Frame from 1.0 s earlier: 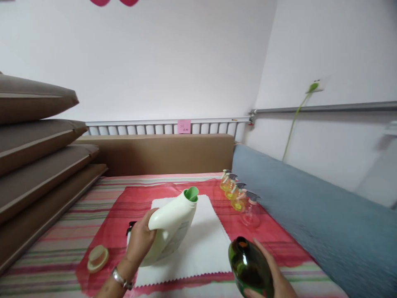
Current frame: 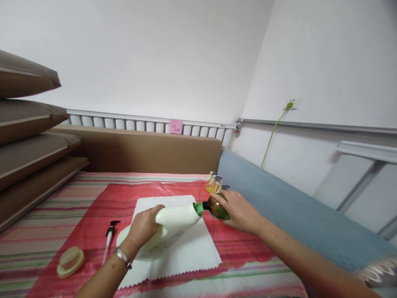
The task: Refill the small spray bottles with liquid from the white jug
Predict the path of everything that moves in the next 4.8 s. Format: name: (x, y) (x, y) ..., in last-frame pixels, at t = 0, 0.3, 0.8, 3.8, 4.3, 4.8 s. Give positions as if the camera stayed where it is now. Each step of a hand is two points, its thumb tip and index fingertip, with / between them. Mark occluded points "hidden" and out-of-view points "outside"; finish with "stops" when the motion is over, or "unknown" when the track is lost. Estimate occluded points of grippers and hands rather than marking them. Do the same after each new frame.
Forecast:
white detergent jug: (164, 228) (165, 229) (164, 229) (150, 212) stops
dark green bottle: (218, 207) (218, 205) (213, 199) hidden (176, 292) (163, 296)
black pump head with tube: (111, 230) (111, 230) (111, 230) (113, 225) (74, 217) (132, 231)
left hand: (152, 220)/(164, 208) (153, 221)/(165, 207) (152, 220)/(164, 207) (117, 225)/(114, 225) (86, 215)/(83, 212) (131, 236)/(128, 221)
right hand: (227, 216)/(211, 195) (227, 212)/(209, 195) (222, 205)/(205, 194) unknown

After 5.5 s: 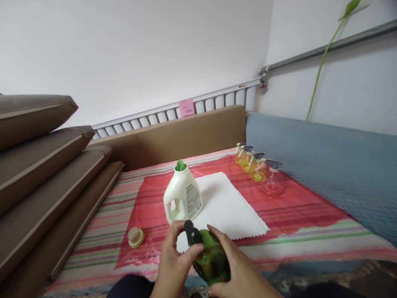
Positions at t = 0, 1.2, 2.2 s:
left hand: (198, 242)/(190, 226) (189, 244)/(178, 217) (194, 246)/(187, 223)

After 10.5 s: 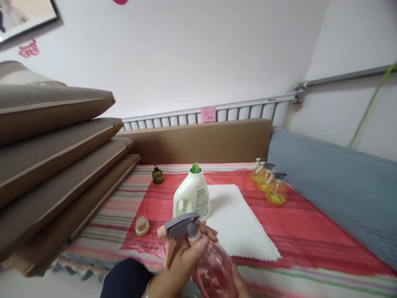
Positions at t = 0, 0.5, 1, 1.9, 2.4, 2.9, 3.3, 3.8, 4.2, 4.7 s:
white detergent jug: (193, 195) (193, 195) (193, 195) (193, 195) (193, 195) (193, 195) (193, 195) (196, 192) (201, 208) (204, 207)
clear pink spray bottle: (214, 272) (222, 266) (220, 272) (217, 267) (220, 265) (228, 262) (234, 258) (256, 226) (272, 202) (271, 194)
gray and pink spray head: (182, 227) (201, 226) (203, 229) (182, 200) (198, 213) (159, 197) (173, 196) (178, 199) (186, 206) (193, 210)
left hand: (207, 237)/(212, 237) (207, 231)/(210, 218) (218, 245)/(219, 229) (195, 214)/(191, 202) (202, 223)/(198, 210) (170, 193)/(167, 191) (181, 195)/(178, 188) (188, 198)/(182, 185) (197, 210)/(194, 193) (201, 215)/(200, 195)

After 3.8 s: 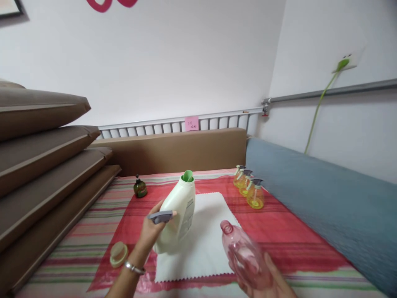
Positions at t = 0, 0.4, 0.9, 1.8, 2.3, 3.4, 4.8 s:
white detergent jug: (177, 214) (183, 234) (186, 233) (187, 232) (185, 232) (179, 235) (178, 204)
clear pink spray bottle: (241, 240) (253, 212) (251, 203) (250, 191) (244, 186) (216, 184) hidden
gray and pink spray head: (161, 218) (169, 226) (177, 229) (179, 228) (179, 228) (173, 234) (167, 213)
left hand: (171, 216)/(166, 200) (181, 229)/(178, 209) (186, 235)/(185, 210) (185, 233)/(186, 210) (185, 236)/(188, 210) (182, 241)/(182, 214) (175, 213)/(170, 198)

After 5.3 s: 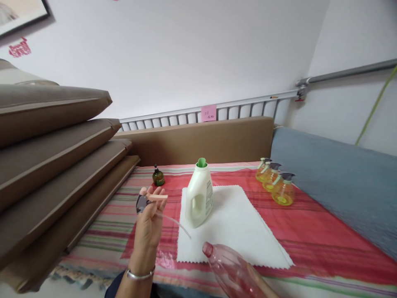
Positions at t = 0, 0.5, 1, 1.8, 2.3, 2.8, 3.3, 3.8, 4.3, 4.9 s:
clear pink spray bottle: hidden (227, 271) (217, 263) (222, 270) (218, 278) (214, 289) (213, 289) (213, 285) (215, 293) (217, 296)
gray and pink spray head: (146, 202) (151, 210) (171, 224) (175, 223) (178, 223) (181, 227) (179, 231) (181, 235) (182, 234) (182, 229)
left hand: (156, 200)/(147, 189) (165, 208)/(152, 195) (183, 222)/(191, 223) (189, 224)/(196, 224) (192, 225)/(198, 226) (195, 231)/(197, 247) (194, 235)/(196, 252) (198, 243)/(198, 254) (197, 242)/(198, 252) (195, 236)/(203, 257)

